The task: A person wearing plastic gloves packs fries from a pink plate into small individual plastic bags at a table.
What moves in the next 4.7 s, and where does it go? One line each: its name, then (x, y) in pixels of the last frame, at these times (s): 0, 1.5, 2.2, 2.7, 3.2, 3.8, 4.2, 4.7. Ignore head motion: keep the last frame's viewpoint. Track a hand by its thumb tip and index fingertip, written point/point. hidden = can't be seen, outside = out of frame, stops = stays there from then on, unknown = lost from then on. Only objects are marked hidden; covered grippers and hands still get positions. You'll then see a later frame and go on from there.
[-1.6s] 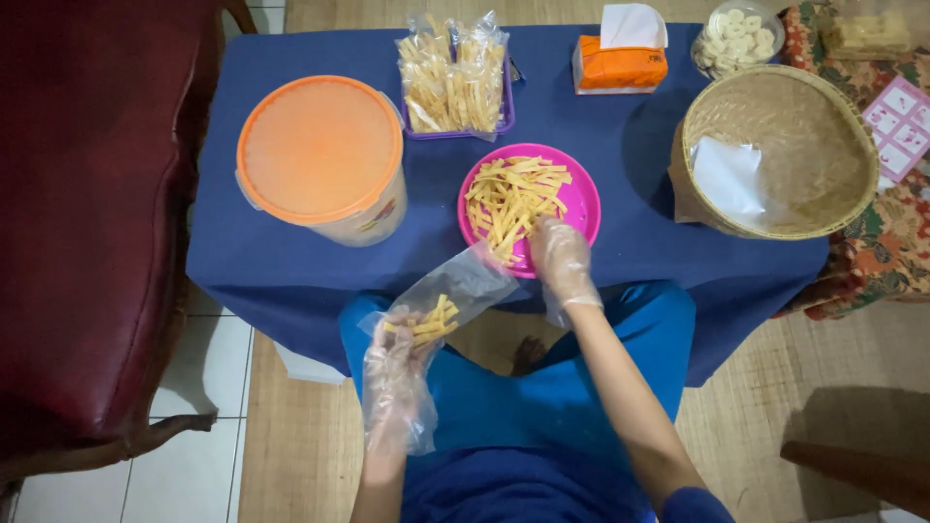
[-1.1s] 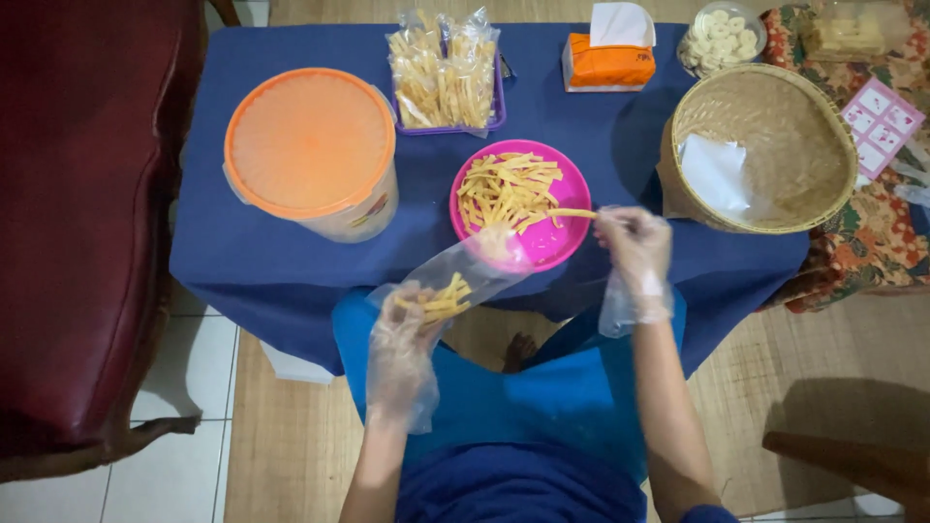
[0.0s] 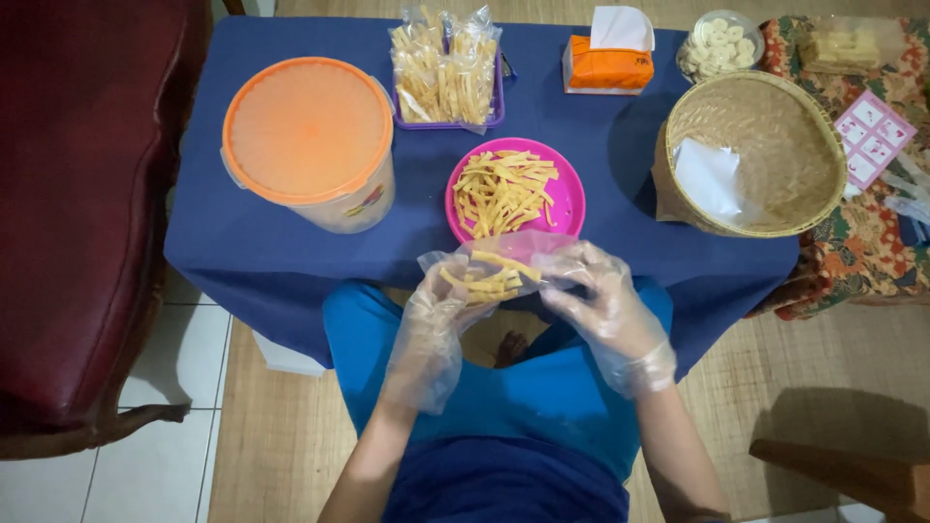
clear plastic bag of fries: (491, 272) (427, 287) (439, 298) (482, 283) (503, 286) (491, 281) (491, 282) (501, 286)
short yellow fry: (548, 215) (548, 215) (560, 196) (590, 269) (528, 267) (510, 267) (512, 272) hidden
left hand: (471, 285)/(464, 269) (389, 299)/(386, 281) (415, 320)/(394, 298) (445, 290)/(439, 269) (473, 293)/(473, 270) (461, 289)/(453, 258) (458, 289)/(465, 266) (471, 294)/(486, 276)
right hand: (542, 289)/(540, 274) (572, 230)/(574, 218) (572, 210)/(572, 202) (620, 270)/(634, 245) (543, 276)/(562, 263) (561, 272)/(556, 246) (544, 282)/(549, 280) (541, 279)/(540, 282)

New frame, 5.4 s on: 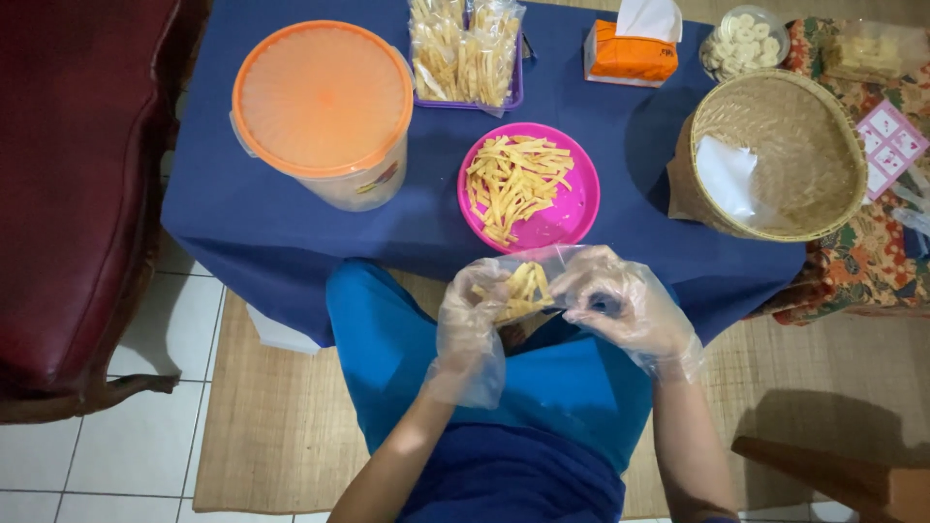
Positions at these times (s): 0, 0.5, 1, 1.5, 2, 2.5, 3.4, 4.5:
clear plastic bag of fries: (529, 285) (535, 291) (535, 295) (533, 289) (530, 296) (535, 300) (536, 301) (554, 308)
left hand: (514, 284)/(501, 272) (514, 289)/(500, 284) (513, 286)/(496, 287) (517, 284)/(497, 285) (515, 294)/(504, 271) (510, 293)/(511, 287) (490, 280)/(491, 278) (516, 299)/(516, 281)
right hand: (558, 318)/(572, 310) (585, 313)/(596, 321) (578, 317)/(586, 321) (575, 291)/(575, 296) (580, 320)/(578, 326) (564, 290)/(578, 298) (562, 303)/(581, 273) (568, 297)/(586, 285)

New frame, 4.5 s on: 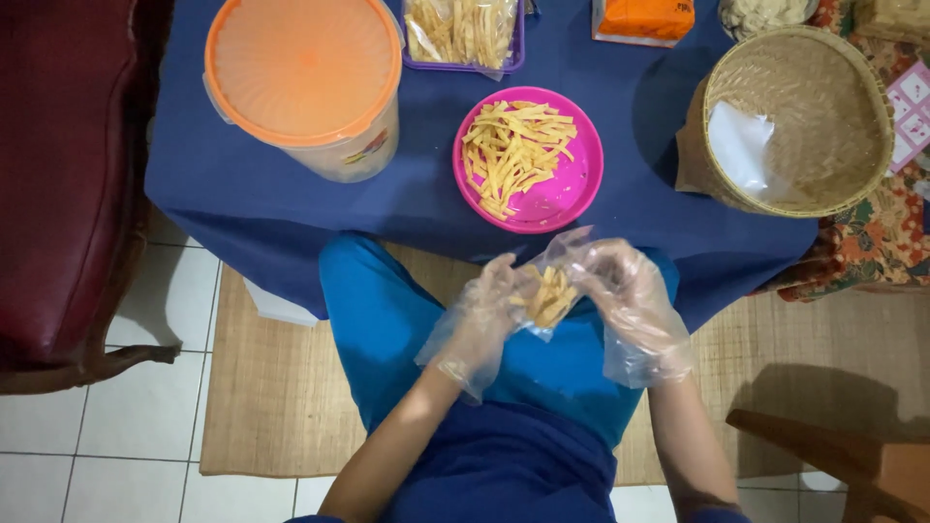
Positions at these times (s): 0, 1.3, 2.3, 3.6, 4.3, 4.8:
clear plastic bag of fries: (549, 288) (547, 262) (514, 260) (396, 280) (516, 255) (506, 260)
curved yellow fry: hidden hidden hidden (579, 137) (583, 231) (531, 236)
left hand: (511, 277)/(512, 258) (500, 255)/(504, 257) (490, 272)/(484, 230) (369, 285)/(358, 265) (479, 270)/(466, 229) (479, 266)/(474, 235)
right hand: (563, 277)/(583, 265) (581, 274)/(597, 271) (556, 252)/(574, 253) (592, 141)/(598, 142) (611, 228)/(637, 233) (567, 243)/(586, 243)

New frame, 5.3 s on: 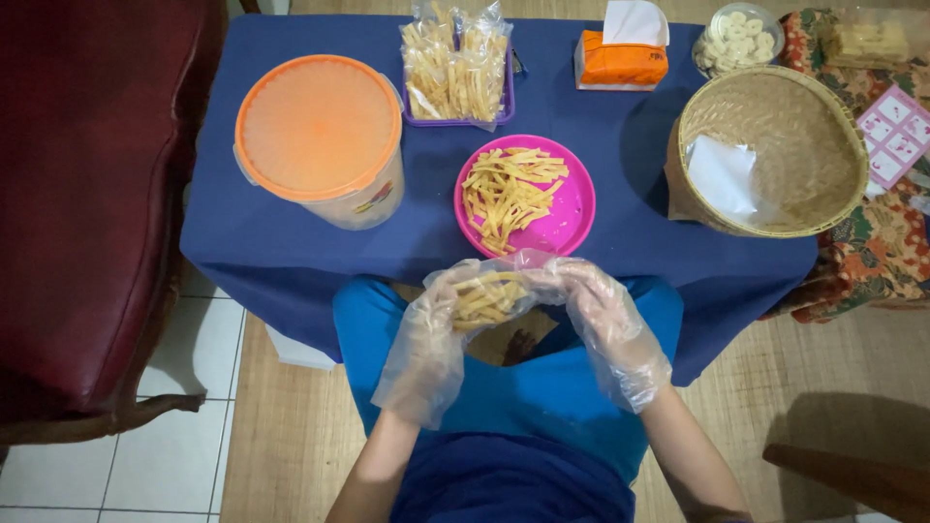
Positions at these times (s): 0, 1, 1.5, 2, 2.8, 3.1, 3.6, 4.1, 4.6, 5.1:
clear plastic bag of fries: (497, 293) (484, 300) (443, 327) (446, 326) (505, 293) (517, 292) (514, 296) (504, 295) (498, 295) (500, 302)
thin wavy yellow fry: hidden hidden hidden hidden (583, 273) (575, 274) (536, 280) (506, 276) hidden hidden
left hand: (454, 282)/(462, 263) (453, 290)/(458, 273) (411, 338)/(417, 326) (407, 344)/(421, 332) (469, 296)/(469, 269) (467, 284)/(479, 269) (474, 285)/(486, 273) (461, 282)/(473, 270) (444, 276)/(464, 264) (466, 289)/(474, 269)
right hand: (564, 291)/(549, 275) (534, 300)/(532, 300) (558, 213)/(556, 204) (553, 202)/(563, 188) (595, 269)/(624, 265) (591, 272)/(626, 271) (557, 279)/(572, 280) (551, 305)/(545, 280) (543, 311)/(525, 293) (541, 312)/(526, 304)

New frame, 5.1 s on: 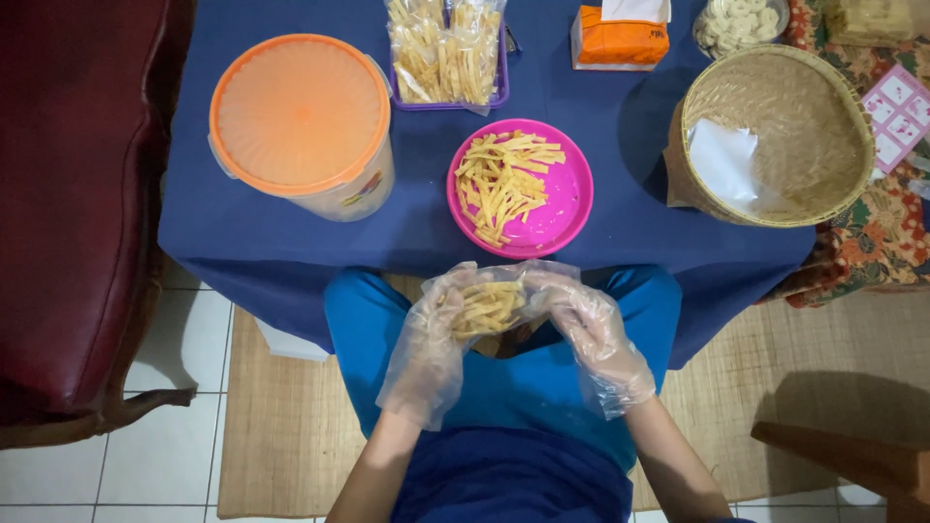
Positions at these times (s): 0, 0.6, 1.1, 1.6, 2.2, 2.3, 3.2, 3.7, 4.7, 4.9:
clear plastic bag of fries: (498, 302) (496, 303) (488, 307) (454, 317) (442, 320) (443, 320) (512, 286) (509, 290) (494, 293) (492, 296)
thin yellow fry: hidden hidden hidden hidden hidden (545, 195) (583, 285) (556, 275) (508, 276) hidden
left hand: (462, 289)/(470, 267) (463, 297)/(465, 266) (456, 296)/(460, 273) (400, 302)/(412, 293) (374, 303)/(394, 297) (376, 299)/(397, 296) (444, 255)/(469, 244) (451, 259)/(479, 248) (454, 267)/(479, 251) (434, 262)/(479, 250)
right hand: (541, 313)/(525, 304) (537, 315)/(524, 305) (534, 327)/(519, 314) (557, 223)/(564, 212) (541, 200)/(542, 197) (555, 196)/(555, 192) (608, 282)/(617, 285) (588, 279)/(585, 279) (529, 269)/(529, 265) (527, 273)/(527, 274)

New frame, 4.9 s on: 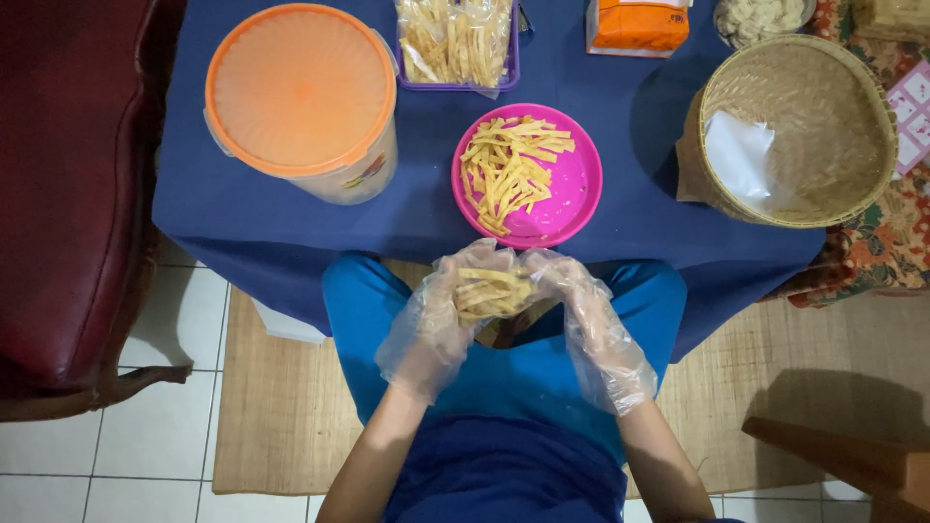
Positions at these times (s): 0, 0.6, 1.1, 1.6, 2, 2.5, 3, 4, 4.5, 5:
clear plastic bag of fries: (497, 289) (473, 308) (430, 325) (437, 318) (441, 326) (477, 300) (486, 306) (493, 312) stops
hooked yellow fry: hidden hidden hidden (543, 187) (557, 183) (554, 284) (523, 284) (521, 299) (542, 280) (519, 289)
left hand: (438, 253)/(484, 241) (452, 314)/(450, 285) (419, 335)/(410, 295) (415, 329)/(414, 293) (424, 331)/(422, 301) (451, 305)/(443, 267) (446, 295)/(457, 266) (427, 277)/(450, 257) (420, 288)/(435, 255) (423, 290)/(445, 257)
right hand: (534, 267)/(533, 268) (562, 263)/(551, 281) (535, 200)/(538, 195) (543, 197)/(549, 196) (568, 189)/(576, 189) (573, 305)/(588, 293) (535, 298)/(545, 291) (536, 308)/(548, 292) (549, 300)/(570, 295) (532, 301)/(551, 291)

